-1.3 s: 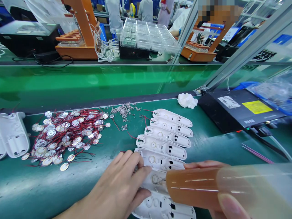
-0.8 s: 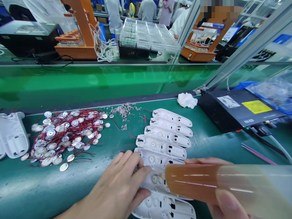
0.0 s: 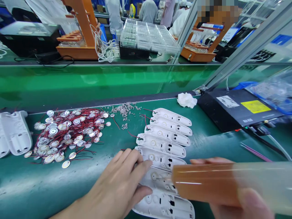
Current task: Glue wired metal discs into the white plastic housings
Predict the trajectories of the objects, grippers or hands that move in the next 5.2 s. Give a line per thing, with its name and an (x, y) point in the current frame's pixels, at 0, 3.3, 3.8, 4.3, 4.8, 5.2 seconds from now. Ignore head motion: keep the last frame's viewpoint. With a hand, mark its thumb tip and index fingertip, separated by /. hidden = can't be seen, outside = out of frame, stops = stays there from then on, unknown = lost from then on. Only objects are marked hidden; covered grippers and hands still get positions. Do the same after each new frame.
large syringe of amber glue: (242, 186) (236, 133) (199, 110) (219, 133) (213, 128) (217, 124)
right hand: (239, 184)/(216, 162) (230, 120)/(217, 120) (204, 117)/(201, 113) (198, 115)/(195, 115) (208, 127)/(213, 122) (216, 126)/(220, 121)

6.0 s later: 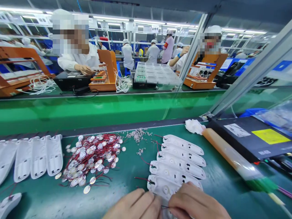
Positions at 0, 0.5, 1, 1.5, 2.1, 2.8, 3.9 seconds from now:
metal disc with red wires: hidden (183, 142) (177, 142) (174, 140) (178, 141) stops
metal disc with red wires: hidden hidden hidden (129, 143) (150, 187) (179, 152) (176, 150)
metal disc with red wires: hidden hidden hidden hidden hidden (125, 141) (148, 177)

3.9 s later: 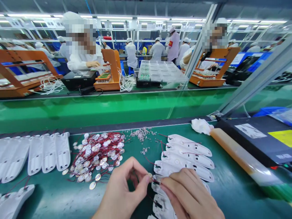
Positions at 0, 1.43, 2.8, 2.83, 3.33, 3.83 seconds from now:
metal disc with red wires: (151, 177) (178, 161) stops
metal disc with red wires: hidden (121, 144) (172, 179) (174, 180) (172, 173) (171, 172)
left hand: (150, 176)/(148, 183) (113, 147)/(121, 145) (137, 177)/(144, 175) (131, 170)/(139, 167) (129, 156)/(131, 156) (127, 158)/(132, 155)
right hand: (165, 185)/(157, 184) (184, 159)/(179, 163) unknown

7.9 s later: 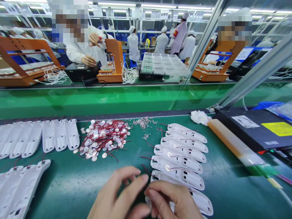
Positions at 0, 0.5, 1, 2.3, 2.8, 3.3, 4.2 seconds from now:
pink tweezers: (284, 180) (284, 180) (284, 180) outside outside outside outside
metal disc with red wires: (147, 191) (158, 199) (168, 206) hidden hidden (167, 203) (167, 203)

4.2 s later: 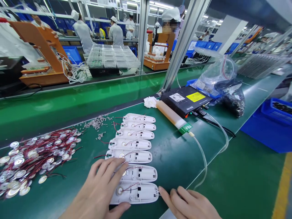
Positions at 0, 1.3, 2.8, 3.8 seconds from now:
pink tweezers: (176, 198) (171, 174) (163, 148) (165, 138)
left hand: (122, 191)/(129, 166) (124, 194)/(129, 166) (121, 145)/(124, 137) (125, 135)/(128, 128)
right hand: outside/(160, 188) (175, 172)/(160, 162) (165, 146)/(154, 143) (168, 135)/(157, 134)

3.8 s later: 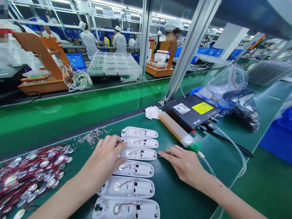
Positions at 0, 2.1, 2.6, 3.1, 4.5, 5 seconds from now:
pink tweezers: (169, 159) hidden (168, 142) (167, 142) hidden (186, 111)
right hand: (173, 156)/(160, 153) (162, 156)/(158, 145) (169, 142)/(158, 137) (169, 141)/(158, 137) unknown

